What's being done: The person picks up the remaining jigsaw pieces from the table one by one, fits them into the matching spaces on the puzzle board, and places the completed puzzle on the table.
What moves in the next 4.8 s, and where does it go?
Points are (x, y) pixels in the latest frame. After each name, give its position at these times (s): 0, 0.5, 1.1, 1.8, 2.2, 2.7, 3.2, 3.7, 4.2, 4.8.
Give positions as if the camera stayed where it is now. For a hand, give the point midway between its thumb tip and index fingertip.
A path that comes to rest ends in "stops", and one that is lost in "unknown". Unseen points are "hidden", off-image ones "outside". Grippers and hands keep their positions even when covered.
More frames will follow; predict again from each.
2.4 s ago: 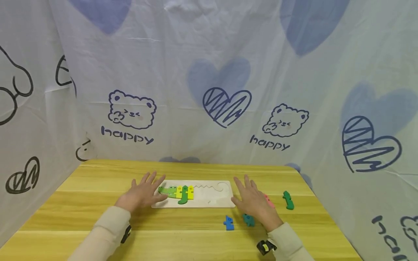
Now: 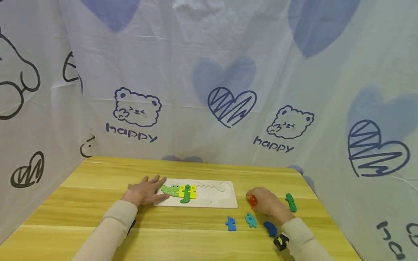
red-orange puzzle piece: (253, 202) (252, 202) (238, 196) (216, 194) (210, 193) (205, 193) (202, 193) (199, 193) stops
right hand: (247, 199) (246, 200) (234, 194) (212, 191) (206, 190) (203, 190) (199, 190) (196, 191) stops

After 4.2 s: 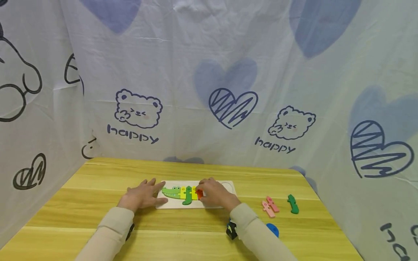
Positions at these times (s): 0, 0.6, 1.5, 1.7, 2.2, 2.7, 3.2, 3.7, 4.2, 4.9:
right hand: (197, 192) (196, 193) (197, 192) (198, 190) (211, 185) (233, 187) (253, 195) (261, 202) stops

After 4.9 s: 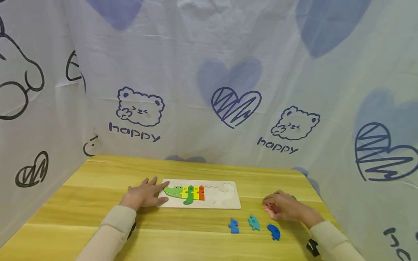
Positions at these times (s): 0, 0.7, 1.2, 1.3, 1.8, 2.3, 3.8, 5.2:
light pink puzzle piece: (269, 210) (270, 212) (269, 212) (270, 212) (268, 211) (256, 201) (209, 195) (207, 193)
right hand: (262, 205) (261, 203) (261, 203) (261, 203) (262, 206) (249, 195) (206, 191) (214, 192)

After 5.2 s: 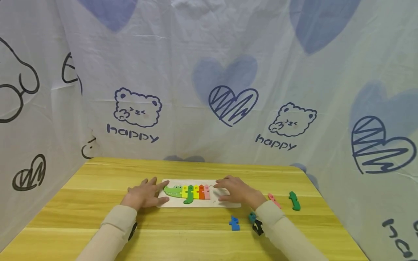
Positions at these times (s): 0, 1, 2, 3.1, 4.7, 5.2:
darker pink puzzle piece: (274, 201) (274, 201) (274, 202) (248, 192) (215, 192) (212, 192)
right hand: (214, 190) (262, 196) (265, 201) (242, 189) (210, 190) (206, 191)

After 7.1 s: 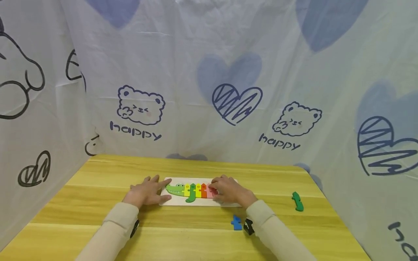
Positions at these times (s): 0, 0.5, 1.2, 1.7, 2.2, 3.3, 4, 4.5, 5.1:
right hand: (209, 189) (210, 190) (208, 190) (209, 190) (220, 185) (276, 191) (287, 198) (286, 198) (282, 197)

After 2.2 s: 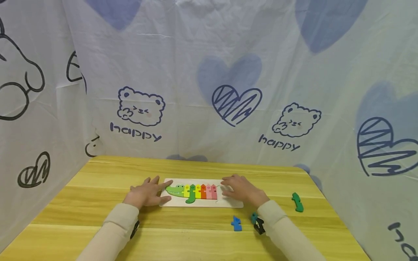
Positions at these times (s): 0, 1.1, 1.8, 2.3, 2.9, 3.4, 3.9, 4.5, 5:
dark green puzzle piece: (297, 202) (297, 202) (297, 202) (295, 202) (292, 199) (282, 197) (264, 192) (241, 190) (231, 191)
right hand: (220, 186) (276, 191) (287, 199) (286, 199) (282, 198) (272, 196) (257, 189) (235, 187) (225, 189)

